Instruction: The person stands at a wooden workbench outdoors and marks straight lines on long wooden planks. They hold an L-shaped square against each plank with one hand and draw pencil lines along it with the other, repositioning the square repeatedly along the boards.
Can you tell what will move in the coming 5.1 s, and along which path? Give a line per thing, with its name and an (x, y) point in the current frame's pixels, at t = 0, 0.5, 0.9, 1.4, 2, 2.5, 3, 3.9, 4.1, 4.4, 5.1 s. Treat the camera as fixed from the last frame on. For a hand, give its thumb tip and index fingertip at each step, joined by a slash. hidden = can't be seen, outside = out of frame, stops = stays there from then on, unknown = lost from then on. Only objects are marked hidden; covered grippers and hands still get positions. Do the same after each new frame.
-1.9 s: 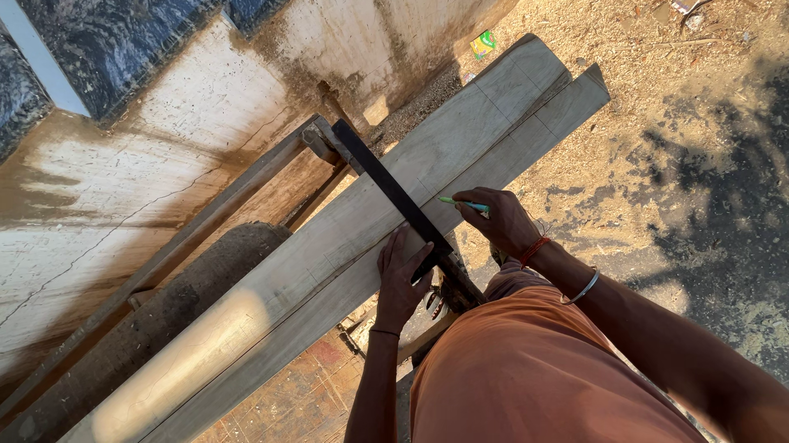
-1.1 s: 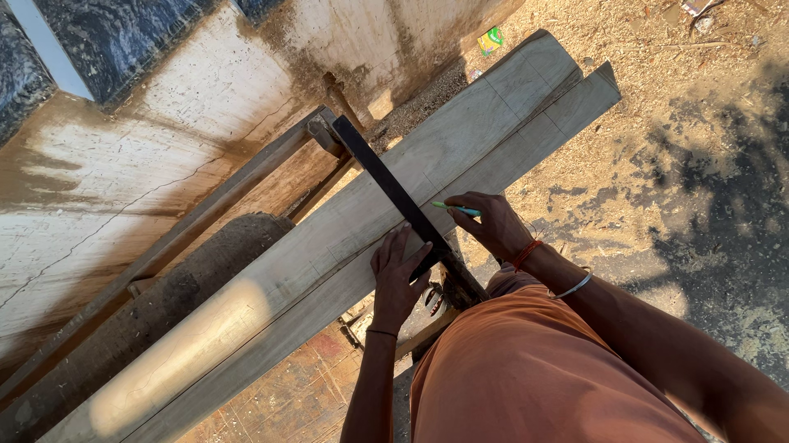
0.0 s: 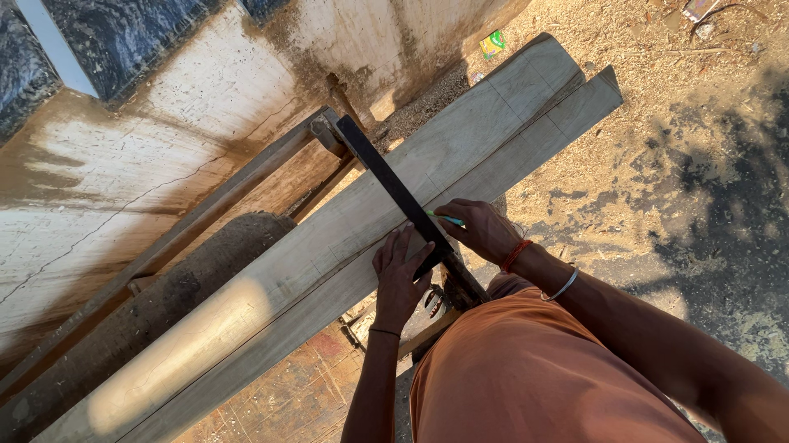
black L-shaped try square: (394, 187) (394, 186) (389, 189) (389, 190) (390, 189) (390, 188) (391, 189) (392, 189) (376, 202) (355, 213) (342, 220)
green and blue pencil: (449, 219) (449, 211) (453, 214) (443, 218) (441, 220) (441, 224) (443, 222) (489, 226) (503, 241) (487, 268) (460, 259)
left hand: (431, 271)/(433, 245) (429, 271)/(432, 244) (426, 275)/(427, 248) (426, 276)/(428, 248) (427, 275)/(429, 248) (426, 276)/(429, 248) (427, 275)/(430, 248) (427, 274)/(427, 249) (412, 283)/(411, 258) (391, 296)/(390, 270) (379, 304)/(378, 279)
right hand: (439, 223)/(436, 213) (443, 217)/(440, 208) (445, 219)/(441, 210) (438, 223)/(433, 212) (435, 225)/(430, 214) (435, 229)/(431, 218) (436, 227)/(431, 216) (486, 230)/(481, 220) (499, 244)/(494, 234) (483, 271)/(478, 260) (457, 265)/(452, 254)

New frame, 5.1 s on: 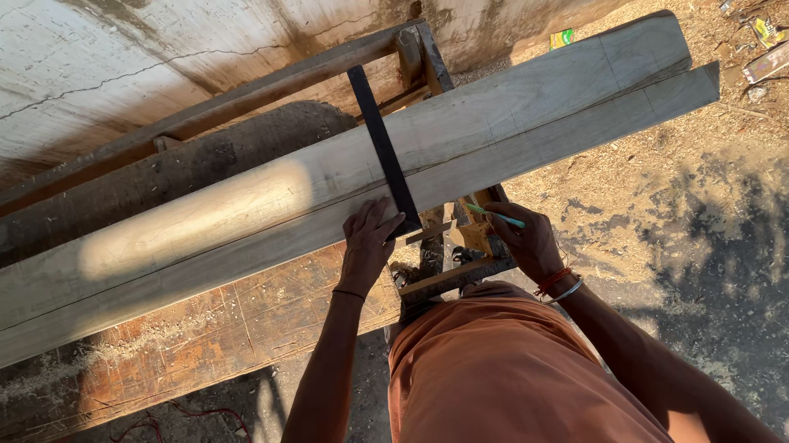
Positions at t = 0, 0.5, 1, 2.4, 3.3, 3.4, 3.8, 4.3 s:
green and blue pencil: (496, 215) (466, 241) (447, 215) (425, 200) stops
right hand: (492, 219)/(487, 209) (460, 240)/(457, 229) (440, 214)/(441, 205) (418, 201)/(418, 191) (416, 199)/(417, 191) (418, 201)/(419, 192) stops

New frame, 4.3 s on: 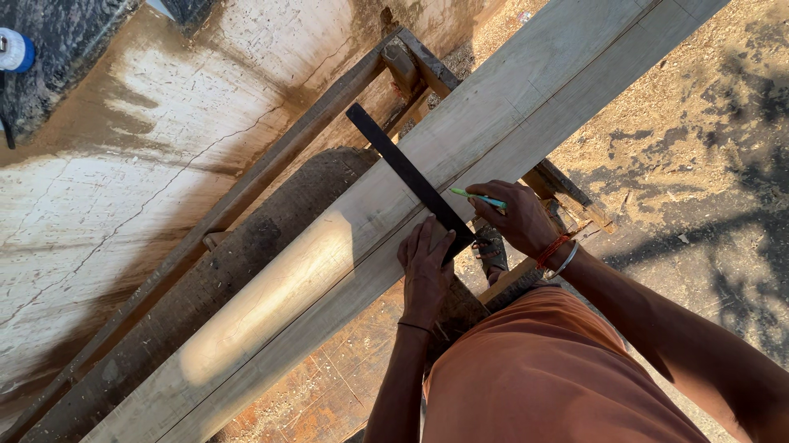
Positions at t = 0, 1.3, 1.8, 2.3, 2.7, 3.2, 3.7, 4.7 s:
black L-shaped try square: (409, 174) (410, 172) (411, 172) (410, 176) (396, 189) stops
green and blue pencil: (478, 197) (468, 204) (465, 200) (469, 201) (472, 202) (463, 210) (451, 221) (449, 224)
left hand: (449, 260)/(452, 232) (452, 261)/(454, 233) (453, 260)/(454, 232) (451, 262)/(451, 235) (436, 276)/(435, 248) stops
right hand: (472, 202)/(469, 192) (462, 208)/(458, 198) (459, 205)/(456, 195) (465, 206)/(462, 197) (466, 207)/(463, 198) (458, 214)/(454, 204) (445, 226)/(441, 213) (444, 229)/(441, 216)

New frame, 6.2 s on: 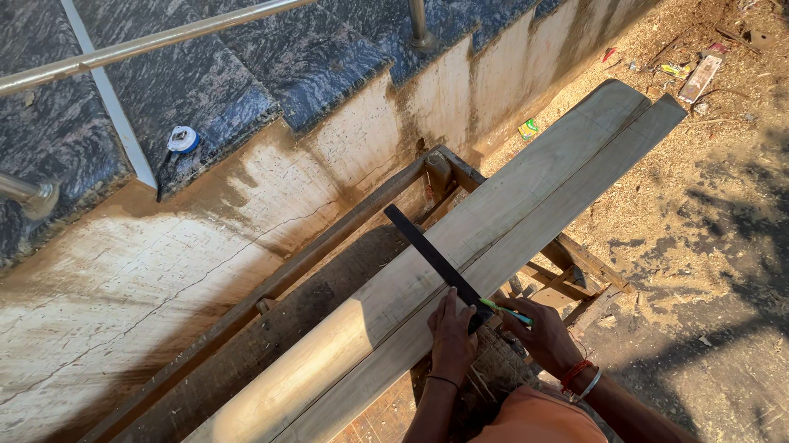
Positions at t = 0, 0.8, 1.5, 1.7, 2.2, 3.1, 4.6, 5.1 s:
green and blue pencil: (507, 311) (517, 309) (493, 293) (481, 284) (478, 286) (480, 289) (492, 283) (493, 284)
right hand: (503, 318)/(497, 301) (512, 310)/(507, 299) (488, 296)/(483, 285) (478, 286)/(475, 278) (473, 288)/(469, 280) (473, 290)/(469, 283) (488, 285)/(483, 277) (488, 285)/(484, 278)

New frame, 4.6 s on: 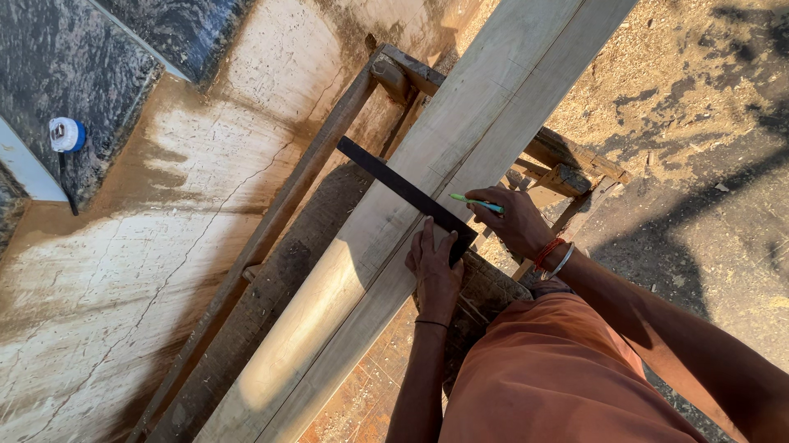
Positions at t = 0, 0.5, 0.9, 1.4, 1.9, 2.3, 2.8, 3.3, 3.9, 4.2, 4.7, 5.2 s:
black L-shaped try square: (407, 191) (407, 190) (407, 190) (406, 189) (407, 189) (408, 190) (410, 189) (408, 189) (404, 203) (402, 217) (379, 250) (376, 228)
green and blue pencil: (477, 203) (479, 204) (479, 203) (478, 204) (461, 207) (461, 209) (461, 211) (464, 212) (505, 226) (502, 236) (503, 273) (485, 300)
left hand: (462, 264)/(454, 235) (462, 265)/(454, 235) (462, 265)/(454, 235) (461, 266)/(454, 236) (462, 267)/(456, 237) (463, 266)/(457, 235) (464, 265)/(458, 235) (464, 264)/(457, 234) (450, 279)/(447, 251) (439, 293)/(439, 268) (425, 321)/(423, 297) (429, 297)/(426, 275)
right hand: (472, 207)/(467, 198) (473, 207)/(469, 199) (473, 207)/(469, 199) (472, 207)/(468, 199) (455, 213)/(448, 202) (458, 216)/(451, 203) (458, 218)/(450, 204) (457, 216)/(453, 204) (502, 230)/(494, 217) (500, 243)/(492, 228) (500, 280)/(493, 264) (479, 305)/(475, 288)

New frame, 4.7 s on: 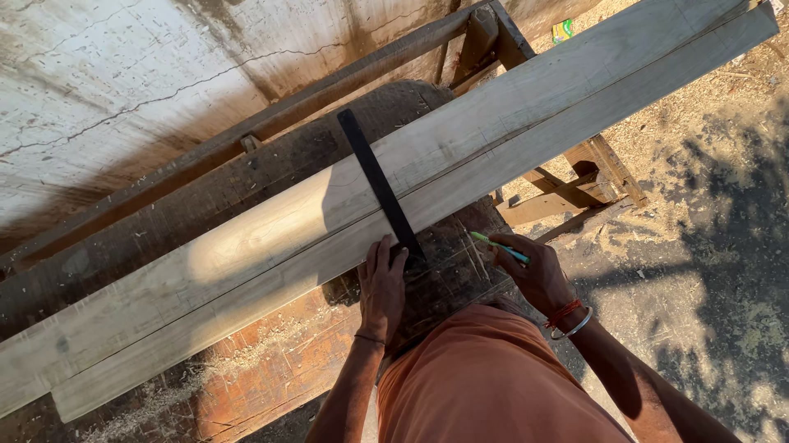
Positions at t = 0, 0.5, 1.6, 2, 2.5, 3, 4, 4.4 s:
black L-shaped try square: (382, 187) (392, 164) (383, 171) stops
green and blue pencil: (499, 247) (480, 262) (456, 225) (458, 220) (452, 219) (432, 214) stops
left hand: (396, 272)/(405, 248) (412, 250)/(419, 228) (403, 269)/(415, 231) (401, 271)/(412, 235) stops
right hand: (496, 251)/(492, 238) (475, 263)/(471, 250) (454, 224)/(448, 216) (453, 218)/(450, 210) (448, 219)/(443, 210) (426, 218)/(424, 203) (422, 215)/(418, 205) (421, 215)/(417, 206)

